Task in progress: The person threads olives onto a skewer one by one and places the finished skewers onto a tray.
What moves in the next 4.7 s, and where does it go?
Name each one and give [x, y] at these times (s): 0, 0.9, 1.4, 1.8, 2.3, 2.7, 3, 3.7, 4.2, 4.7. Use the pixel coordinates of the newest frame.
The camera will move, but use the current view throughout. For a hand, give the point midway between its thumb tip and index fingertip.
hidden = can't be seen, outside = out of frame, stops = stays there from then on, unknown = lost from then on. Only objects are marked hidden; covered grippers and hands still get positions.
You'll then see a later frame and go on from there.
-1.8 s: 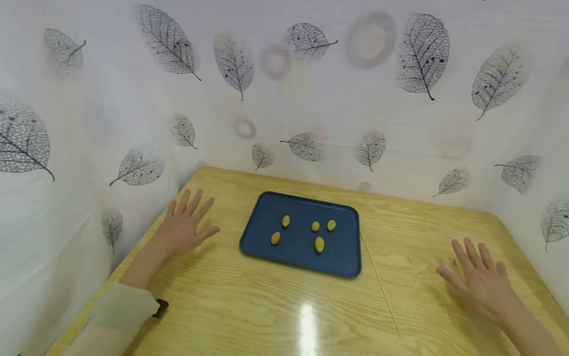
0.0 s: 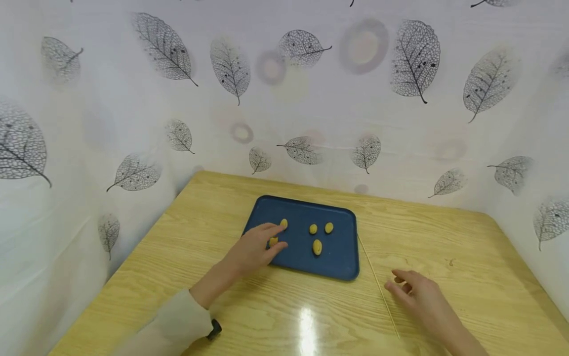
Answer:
thin wooden skewer: [378, 284] [378, 284] [378, 283] [381, 282] [384, 282] [384, 284] [386, 284] [393, 278] [378, 264] [370, 260]
yellow-green olive: [317, 247] [317, 247] [317, 247] [317, 248] [318, 249] [318, 249] [318, 249] [316, 240] [311, 226] [303, 217]
left hand: [287, 238] [309, 240] [314, 242] [316, 243] [318, 246] [319, 248] [319, 249] [317, 238] [311, 227] [305, 216]
right hand: [388, 279] [386, 298] [386, 308] [389, 312] [392, 314] [393, 313] [397, 316] [399, 307] [385, 295] [379, 295]

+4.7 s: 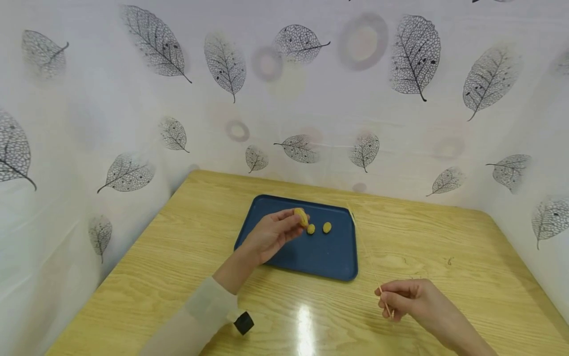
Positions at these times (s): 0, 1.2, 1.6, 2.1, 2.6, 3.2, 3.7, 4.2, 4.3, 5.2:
thin wooden skewer: [369, 261] [341, 273] [339, 273] [339, 274] [339, 272] [338, 270] [337, 269] [336, 267] [336, 267] [332, 259]
right hand: [379, 297] [365, 314] [362, 314] [357, 312] [356, 311] [355, 309] [354, 308] [353, 304] [352, 304] [350, 293]

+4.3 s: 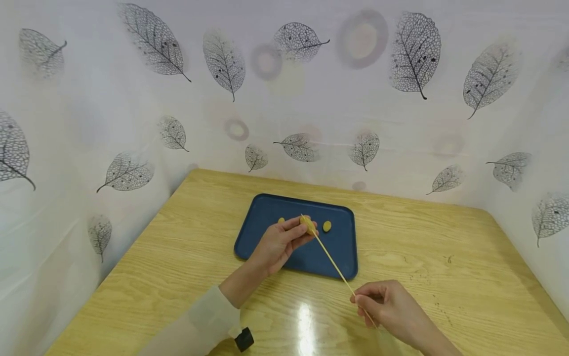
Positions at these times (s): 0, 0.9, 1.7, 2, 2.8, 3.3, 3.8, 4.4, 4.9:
thin wooden skewer: [336, 266] [332, 258] [330, 256] [330, 256] [326, 253] stops
yellow-green olive: [308, 224] [307, 223] [309, 225] [310, 227] [310, 230] [310, 231] [310, 231] [314, 234] [315, 234]
right hand: [352, 303] [350, 292] [346, 288] [345, 288] [342, 285] [341, 284] stops

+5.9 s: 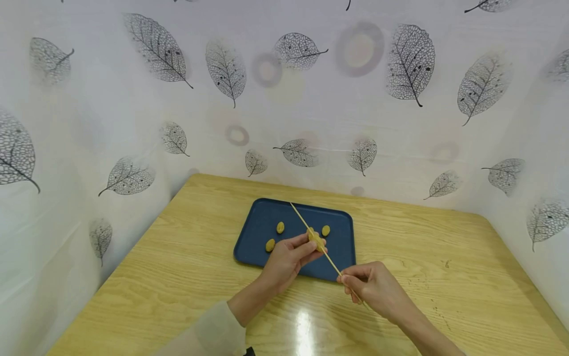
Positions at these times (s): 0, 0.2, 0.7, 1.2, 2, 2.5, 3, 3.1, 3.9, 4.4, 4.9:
thin wooden skewer: [325, 252] [325, 253] [324, 252] [325, 251] [325, 251] [326, 250] [325, 245] [326, 243] [325, 241] [319, 237] [320, 236]
yellow-green olive: [317, 241] [318, 243] [320, 245] [321, 246] [323, 248] [325, 249] [330, 252] [330, 251] [331, 250] [322, 239] [324, 240]
left hand: [317, 239] [318, 240] [321, 243] [322, 244] [325, 247] [326, 248] [331, 249] [332, 247] [331, 246] [323, 235] [324, 237]
right hand: [339, 282] [338, 282] [338, 282] [339, 282] [339, 280] [339, 280] [339, 273] stops

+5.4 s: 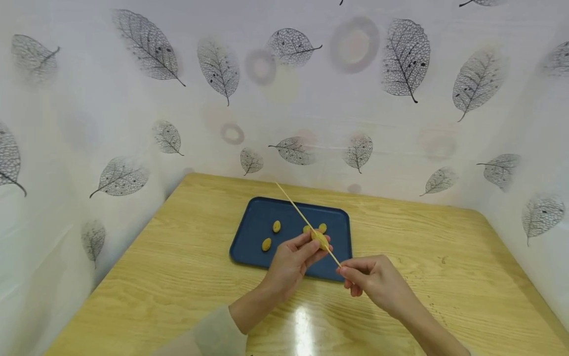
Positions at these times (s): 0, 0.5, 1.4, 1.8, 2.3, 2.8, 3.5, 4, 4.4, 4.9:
thin wooden skewer: [316, 235] [311, 233] [309, 235] [307, 234] [307, 234] [306, 234] [306, 235] [309, 242] [308, 242] [314, 249]
yellow-green olive: [320, 240] [318, 242] [317, 245] [317, 246] [318, 248] [320, 250] [321, 253] [322, 258] [325, 261] [331, 265]
left hand: [322, 237] [320, 238] [319, 241] [320, 243] [320, 245] [322, 247] [323, 250] [322, 254] [325, 259] [321, 259]

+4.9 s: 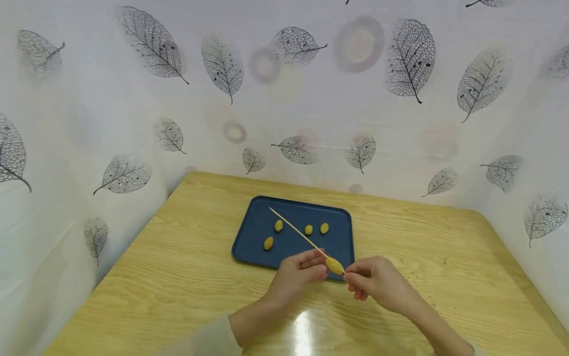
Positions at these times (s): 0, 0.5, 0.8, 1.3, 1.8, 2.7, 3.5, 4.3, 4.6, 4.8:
thin wooden skewer: [317, 248] [334, 254] [343, 259] [350, 263] [348, 263] [346, 264] [338, 263] [332, 264] stops
yellow-green olive: [334, 265] [353, 273] [361, 278] [368, 283] [367, 283] [366, 284] [361, 286] [357, 286] stops
yellow-green olive: [269, 243] [269, 243] [269, 243] [269, 243] [270, 243] [272, 238] [278, 221] stops
left hand: [324, 259] [282, 242] [265, 233] [267, 238] [271, 240] [273, 236] [277, 219] stops
right hand: [343, 282] [361, 289] [371, 294] [379, 299] [377, 299] [376, 300] [372, 299] [370, 302] [367, 303] [364, 303]

